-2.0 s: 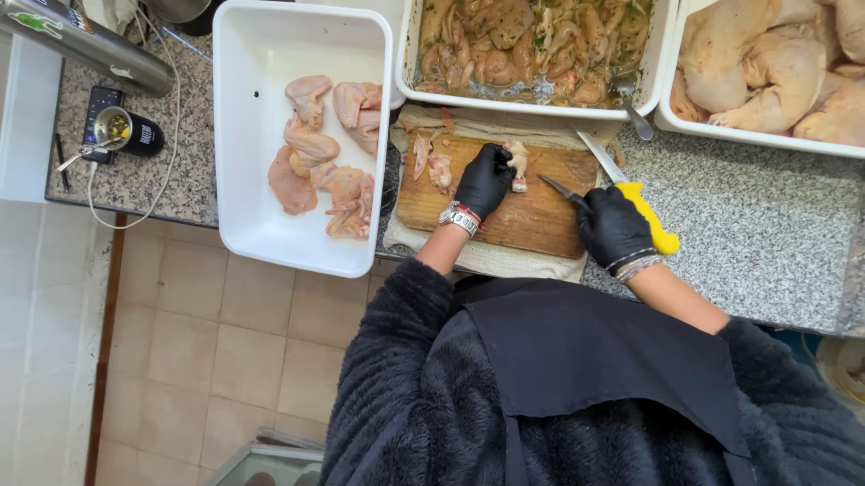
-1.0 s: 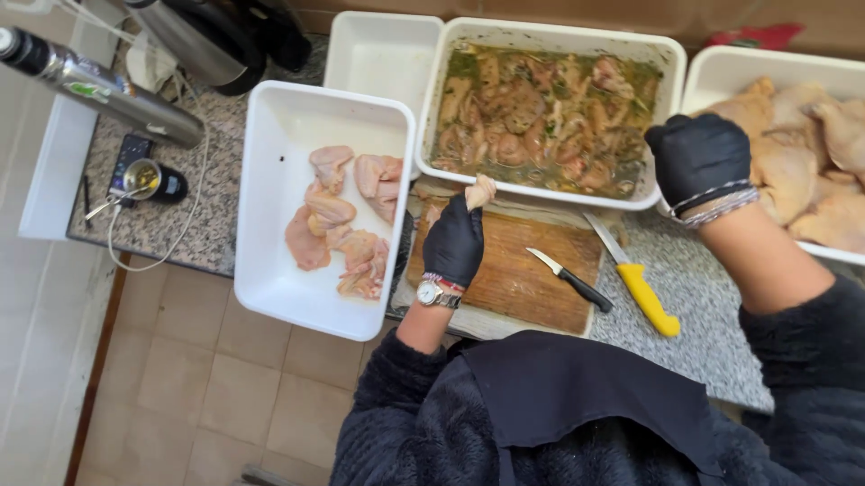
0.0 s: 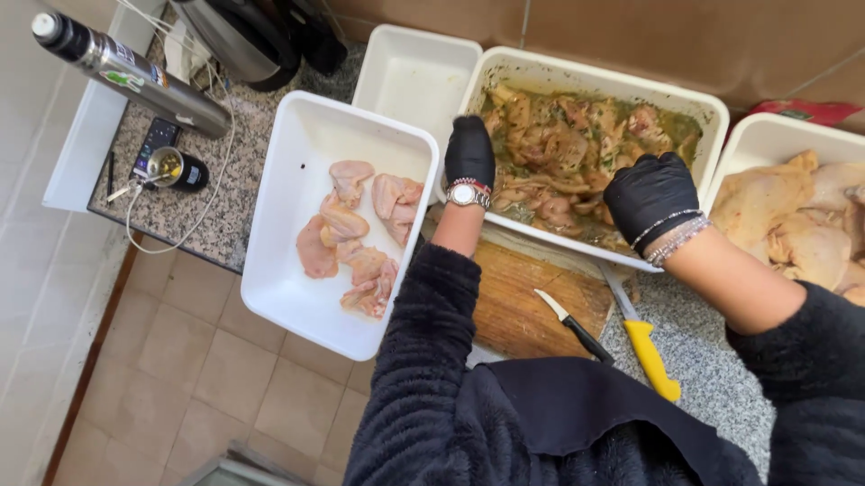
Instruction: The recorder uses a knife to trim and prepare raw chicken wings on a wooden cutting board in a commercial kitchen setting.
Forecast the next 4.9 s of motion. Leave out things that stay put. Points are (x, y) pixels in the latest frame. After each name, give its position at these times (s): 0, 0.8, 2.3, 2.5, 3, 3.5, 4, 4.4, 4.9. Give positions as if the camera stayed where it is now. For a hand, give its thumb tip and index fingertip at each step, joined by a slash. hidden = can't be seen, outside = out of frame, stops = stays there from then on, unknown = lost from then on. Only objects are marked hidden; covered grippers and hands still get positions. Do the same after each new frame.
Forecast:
small black-handled knife: (573, 325) (573, 325) (568, 326) (578, 317) (598, 346) (543, 314) (601, 318) (547, 338) (560, 363)
small trimmed chicken piece: (469, 218) (449, 227) hidden hidden hidden hidden hidden hidden hidden
raw chicken wing: (392, 196) (392, 196) (476, 300) (524, 332) (526, 333) (518, 343) (524, 339) (522, 343) (516, 346)
metal fork: hidden (569, 246) (640, 269) stops
left hand: (474, 134)/(478, 125) (375, 327)/(385, 307) (481, 282)/(484, 258) (536, 318)/(531, 298) (521, 323)/(526, 310) (515, 339)/(533, 314) (519, 336)/(536, 308) (516, 341)/(536, 312) (512, 342)/(534, 312)
right hand: (628, 202)/(632, 203) (563, 194)/(567, 189) (561, 357)/(578, 358) (577, 347)/(586, 352) (604, 387)/(592, 370) (556, 344)/(554, 334) (610, 353)/(604, 350) (554, 369)/(552, 368) (565, 398)/(564, 395)

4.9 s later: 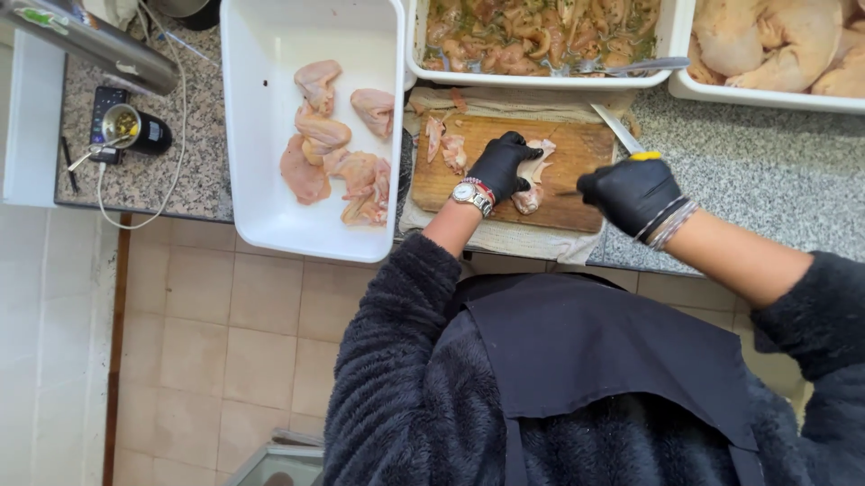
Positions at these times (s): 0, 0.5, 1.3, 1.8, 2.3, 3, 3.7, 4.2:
small black-handled knife: (578, 193) (551, 157) (580, 153) (620, 148) (621, 159) (612, 143) (563, 172) (564, 177)
raw chicken wing: (531, 177) (532, 180) (536, 166) (517, 168) (517, 168) (544, 165) (557, 146) (558, 147)
left hand: (526, 189)/(541, 150) (525, 184)/(537, 147) (528, 165)/(515, 152) (560, 151)/(569, 131) (454, 119)/(461, 111) (523, 152)/(523, 155) (531, 160)/(532, 171) (533, 164)/(531, 174)
right hand: (592, 196)/(590, 197) (570, 150)/(555, 158) (597, 152)/(591, 154) (632, 154)/(626, 149) (631, 169)/(630, 157) (624, 165)/(633, 146) (574, 195)/(572, 178) (581, 198)/(567, 180)

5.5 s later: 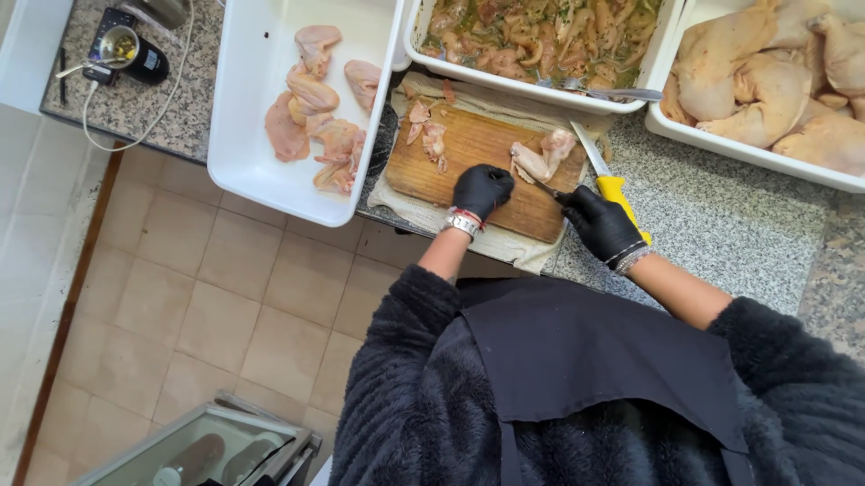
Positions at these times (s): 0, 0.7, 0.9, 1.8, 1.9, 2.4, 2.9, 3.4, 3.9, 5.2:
small black-handled knife: (556, 196) (568, 193) (562, 195) (540, 189) (542, 183) (550, 188) (543, 196) (567, 200) (538, 182) (557, 199)
raw chicken wing: (543, 157) (538, 158) (538, 162) (533, 163) (533, 161) (529, 158) (529, 160) (528, 152) (528, 154) (516, 158)
left hand: (512, 176)/(509, 180) (529, 169)/(513, 162) (522, 173)/(514, 171) (520, 183)/(515, 199) (516, 181)/(518, 190) (513, 168)/(513, 177) (518, 181)/(504, 186) (508, 169)/(506, 178) (509, 173)/(502, 188) (488, 175)/(479, 181)
right hand: (565, 213)/(567, 202) (578, 216)/(580, 201) (570, 216)/(576, 187) (554, 210)/(542, 191) (553, 206)/(549, 189) (563, 211)/(557, 193) (566, 222)/(547, 196) (583, 220)/(577, 208) (550, 203)/(542, 185) (578, 222)/(562, 204)

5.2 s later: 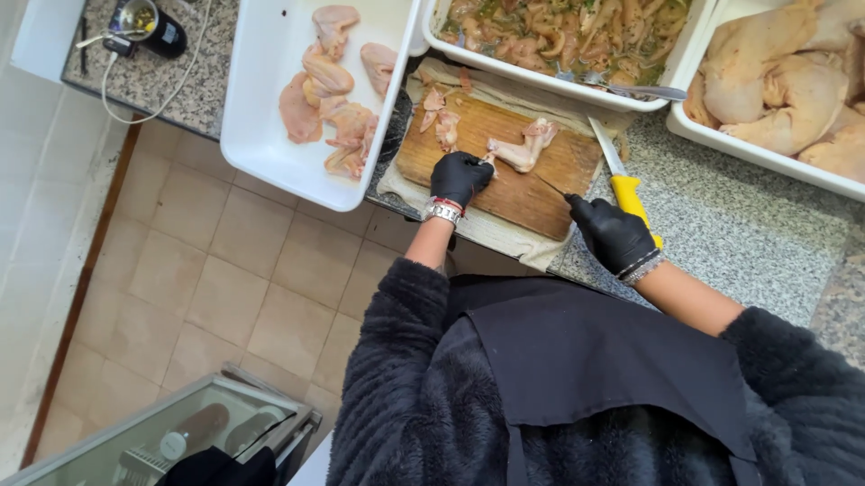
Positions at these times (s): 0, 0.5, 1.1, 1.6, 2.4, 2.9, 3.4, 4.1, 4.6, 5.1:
small black-handled knife: (562, 193) (527, 179) (512, 179) (506, 177) (594, 176) (632, 202) (632, 178) (627, 107) (586, 155) (577, 149)
large yellow-handled knife: (623, 182) (623, 182) (623, 182) (623, 182) (623, 182) (615, 193) (583, 141) (543, 129) (548, 120) (537, 100)
raw chicken wing: (523, 149) (490, 146) (490, 146) (487, 145) (542, 148) stops
chicken wing tip: (488, 162) (488, 171) (482, 181) (479, 178) (442, 118) (453, 138) hidden hidden hidden hidden
left hand: (493, 165)/(484, 171) (491, 173)/(482, 168) (486, 184)/(478, 183) (483, 185)/(474, 183) (453, 132)/(458, 124) (563, 212)/(550, 212) (589, 183)/(595, 180) (526, 159)/(539, 152) (531, 143)/(537, 148) (524, 123)/(520, 113)
right hand: (582, 217)/(567, 198) (540, 199)/(536, 187) (534, 197)/(514, 176) (528, 197)/(509, 178) (592, 194)/(602, 177) (614, 236)/(644, 224) (629, 207)/(625, 192) (638, 131)/(630, 135) (604, 166)/(609, 158) (591, 161)/(584, 177)

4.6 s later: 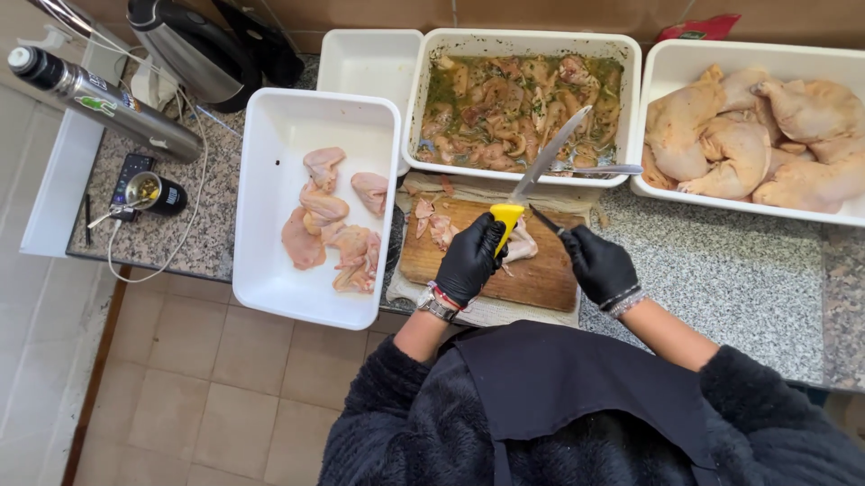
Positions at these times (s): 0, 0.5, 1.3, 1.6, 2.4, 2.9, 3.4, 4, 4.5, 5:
small black-handled knife: (554, 227) (544, 224) (543, 220) (601, 124) (571, 120) (564, 170) (573, 198) (584, 194) (604, 158) (606, 136)
large yellow-handled knife: (514, 205) (501, 189) (505, 182) (530, 201) (501, 207) (503, 209) (514, 211) (521, 207) (530, 213) (526, 219)
left hand: (503, 228)/(510, 229) (494, 211)/(489, 203) (499, 207)/(497, 200) (519, 224)/(518, 215) (495, 226)/(492, 224) (498, 227)/(493, 222) (512, 231)/(505, 216) (511, 225)/(505, 218) (522, 237)/(515, 224) (518, 239)/(511, 229)
right hand: (571, 234)/(574, 226) (558, 233)/(556, 247) (558, 230)/(551, 248) (603, 150)/(604, 156) (576, 150)/(582, 155) (561, 180)/(560, 191) (575, 210)/(577, 205) (588, 206)/(584, 208) (611, 168)/(593, 190) (611, 166)/(615, 175)

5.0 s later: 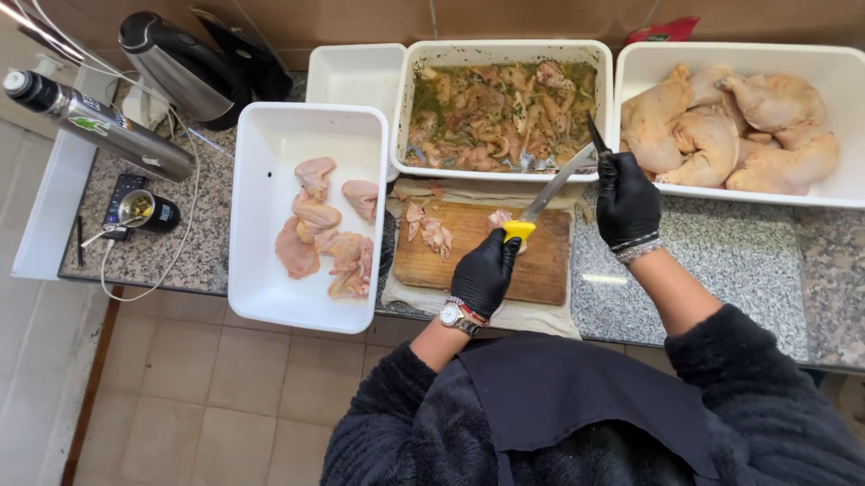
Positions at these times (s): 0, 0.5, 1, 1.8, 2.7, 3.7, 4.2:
small black-handled knife: (599, 143) (561, 213) (550, 236) (556, 211) (554, 227) (605, 163) (602, 158)
right hand: (605, 171)/(609, 180) (571, 225)/(558, 245) (569, 242)/(570, 234) (566, 228)/(566, 224) (569, 233)/(567, 233) (606, 188)/(594, 198) (603, 169)/(607, 172)

